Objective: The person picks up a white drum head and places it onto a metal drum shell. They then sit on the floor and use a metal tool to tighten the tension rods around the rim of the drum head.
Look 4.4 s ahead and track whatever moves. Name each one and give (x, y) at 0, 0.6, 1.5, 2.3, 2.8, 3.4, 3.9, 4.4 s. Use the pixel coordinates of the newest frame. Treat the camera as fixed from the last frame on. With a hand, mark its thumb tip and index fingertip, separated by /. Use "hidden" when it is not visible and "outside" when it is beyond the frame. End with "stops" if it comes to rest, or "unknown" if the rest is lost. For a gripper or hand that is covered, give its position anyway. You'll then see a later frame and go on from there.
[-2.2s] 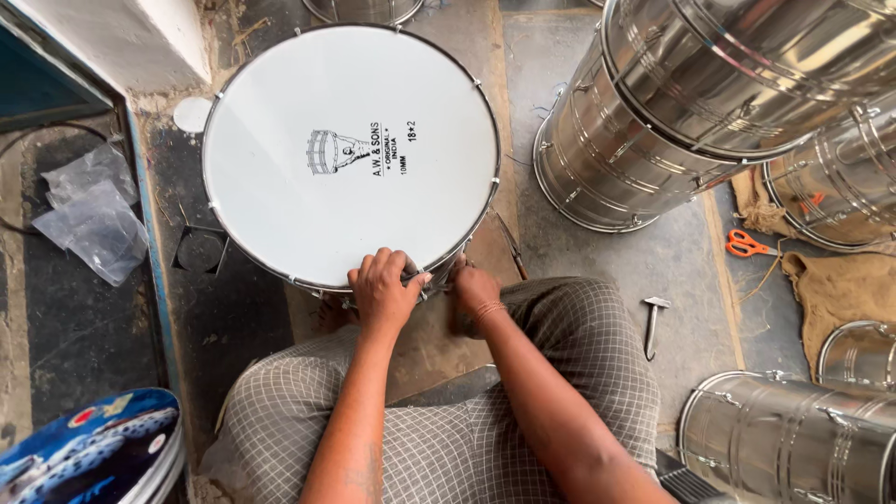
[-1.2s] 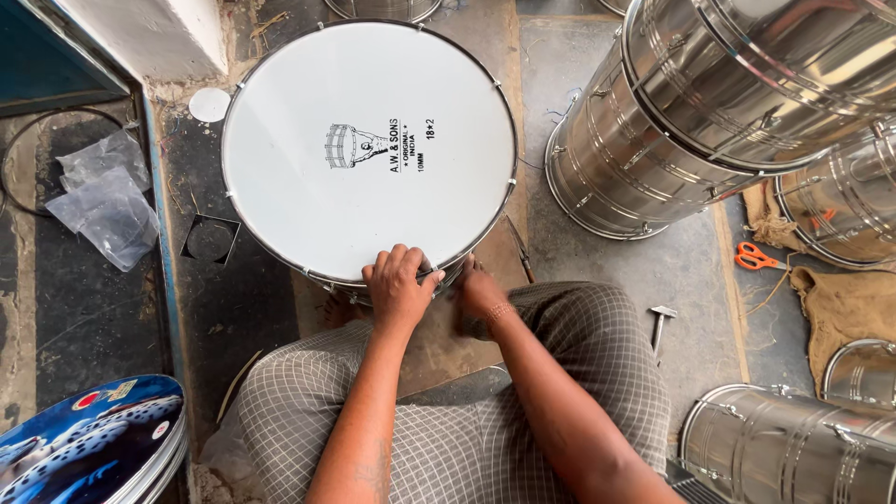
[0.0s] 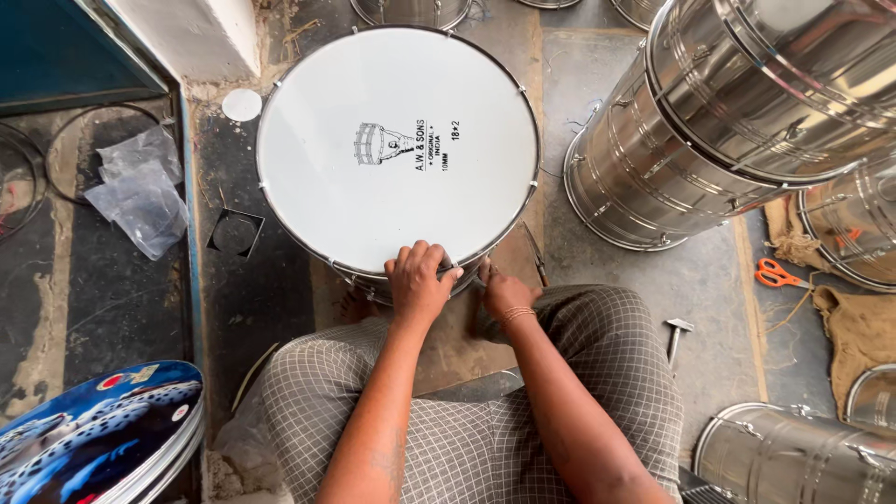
small metal wrench: (476, 283) hidden hidden hidden hidden (462, 298) (458, 300) (454, 302)
right hand: (490, 286)/(493, 270) (433, 321)/(432, 315) (433, 304)/(431, 296) (439, 313)/(434, 310) (434, 299)/(425, 299) (477, 285)/(487, 277) (434, 305)/(431, 299) (451, 301)/(447, 306)

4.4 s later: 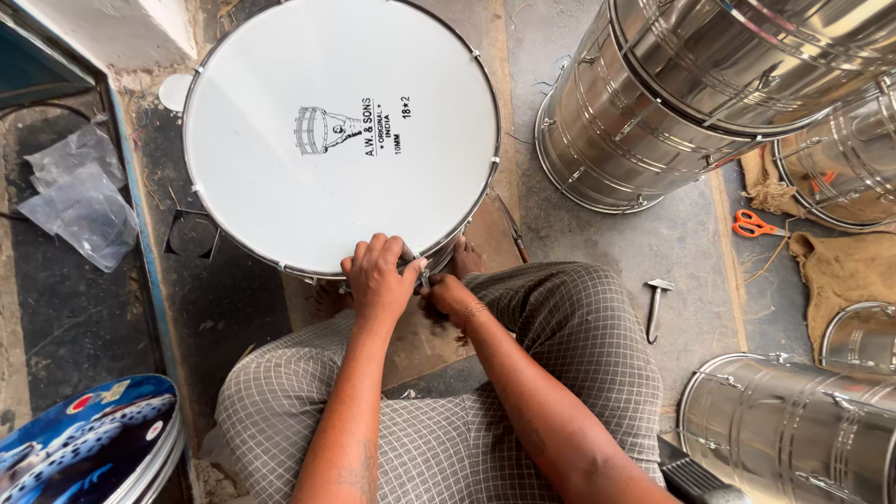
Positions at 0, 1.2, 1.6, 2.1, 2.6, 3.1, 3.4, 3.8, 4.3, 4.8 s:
small metal wrench: (426, 287) (437, 276) (430, 296) (440, 283) (449, 270) (458, 257) (430, 297) (435, 293) (440, 289) (413, 313)
right hand: (423, 286)/(419, 292) (443, 285)/(444, 274) (430, 301)/(430, 295) (409, 288)/(401, 290) (453, 299)/(449, 273) (461, 253)/(462, 248) (430, 300)/(428, 299) (408, 291)/(411, 285) (443, 291)/(432, 295) (419, 296)/(413, 292)

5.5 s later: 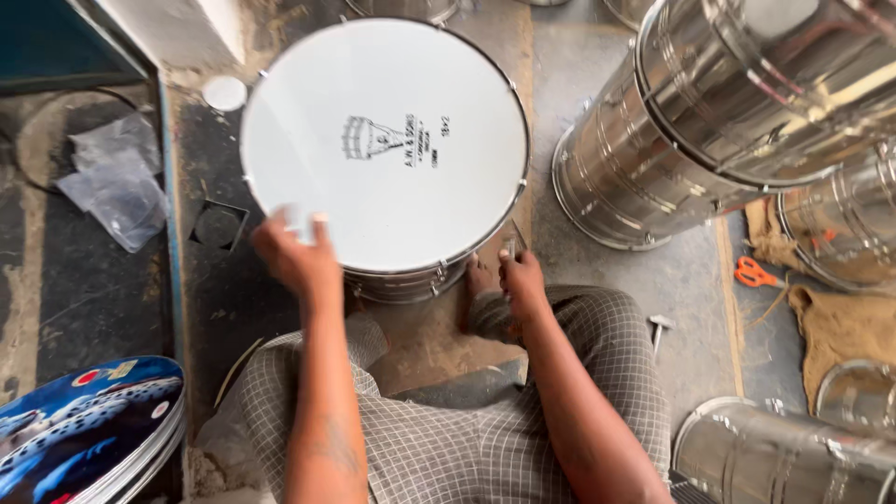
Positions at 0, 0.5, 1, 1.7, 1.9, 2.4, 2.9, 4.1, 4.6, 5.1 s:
steel drum with white printed head: (385, 148) (394, 166) (378, 190) (375, 171) stops
small metal wrench: (511, 252) (498, 243) (536, 213) (454, 339) (440, 344) (407, 346) (433, 329) hidden hidden (426, 324)
short dark metal holding tool: (293, 218) hidden hidden (421, 282) (421, 283) (421, 282) (423, 283) hidden (416, 287) (426, 279)
left hand: (319, 224)/(289, 218) (302, 240)/(288, 242) (384, 298)/(378, 312) (437, 289)/(426, 278) stops
right hand: (497, 256)/(502, 264) (475, 250)/(483, 253) (519, 213)/(523, 216) (449, 343)/(446, 339) (436, 345)/(432, 341) (416, 317)/(414, 323) (433, 306)/(424, 306) (431, 292)/(423, 292) (430, 295)/(423, 311) (433, 298)/(430, 307)

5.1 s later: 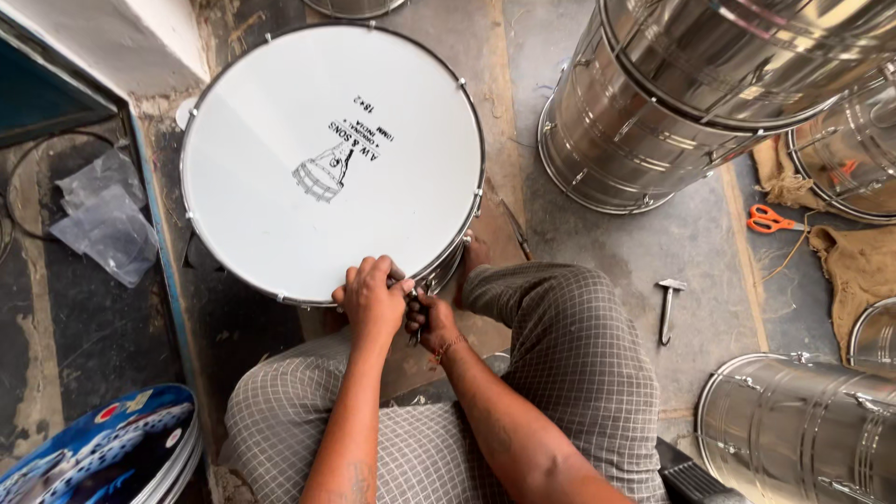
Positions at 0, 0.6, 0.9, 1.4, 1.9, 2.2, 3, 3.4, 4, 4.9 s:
small metal wrench: (416, 316) (440, 307) (428, 324) (433, 310) (437, 295) (441, 294) (450, 291) (450, 291) (451, 290) (437, 296)
short dark metal holding tool: (396, 276) (392, 279) (368, 268) (394, 283) stops
left hand: (411, 283)/(396, 282) (411, 282)/(395, 284) (390, 265)/(378, 270) (418, 293)/(392, 285) stops
right hand: (420, 290)/(417, 300) (428, 304)/(429, 304) (424, 317)/(424, 311) (399, 319)/(399, 310) (453, 304)/(451, 283) (421, 336)/(424, 326) (444, 312)/(452, 279) (402, 320)/(398, 315) (446, 302)/(455, 275) (448, 304)/(444, 279)

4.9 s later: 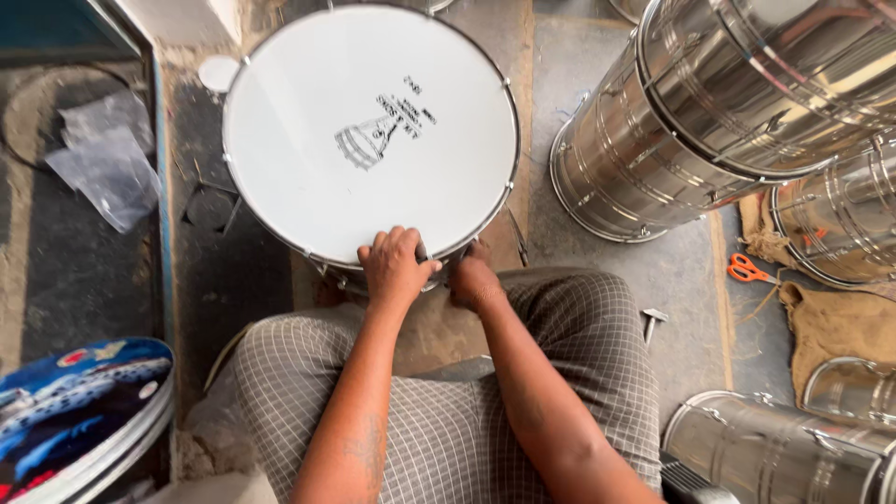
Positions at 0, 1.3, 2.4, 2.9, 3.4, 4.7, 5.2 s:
left hand: (438, 263)/(416, 250) (412, 254)/(417, 247) (438, 265)/(417, 244) (436, 263)/(419, 243) (435, 263)/(418, 242) (414, 259)/(415, 249) (422, 257)/(419, 247)
right hand: (455, 290)/(454, 266) (411, 297)/(408, 297) (406, 290)/(400, 292) (403, 285)/(397, 281) (461, 275)/(459, 267) (444, 281)/(440, 273) (477, 291)/(478, 285)

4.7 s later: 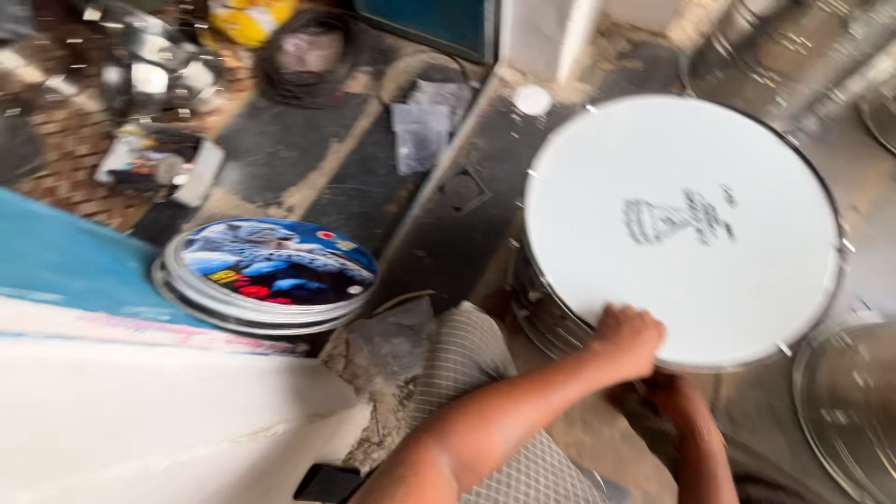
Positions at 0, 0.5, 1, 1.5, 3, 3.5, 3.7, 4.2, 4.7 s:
left hand: (640, 351)/(645, 343) (647, 354)/(650, 344) (648, 369)/(646, 343) stops
right hand: (634, 385)/(633, 375) (665, 421)/(667, 416) (591, 388)/(589, 380) (643, 394)/(643, 393) (595, 379)/(590, 370) (652, 392)/(658, 392) (640, 408)/(633, 407) (604, 380)/(599, 377) (622, 411)/(621, 404)

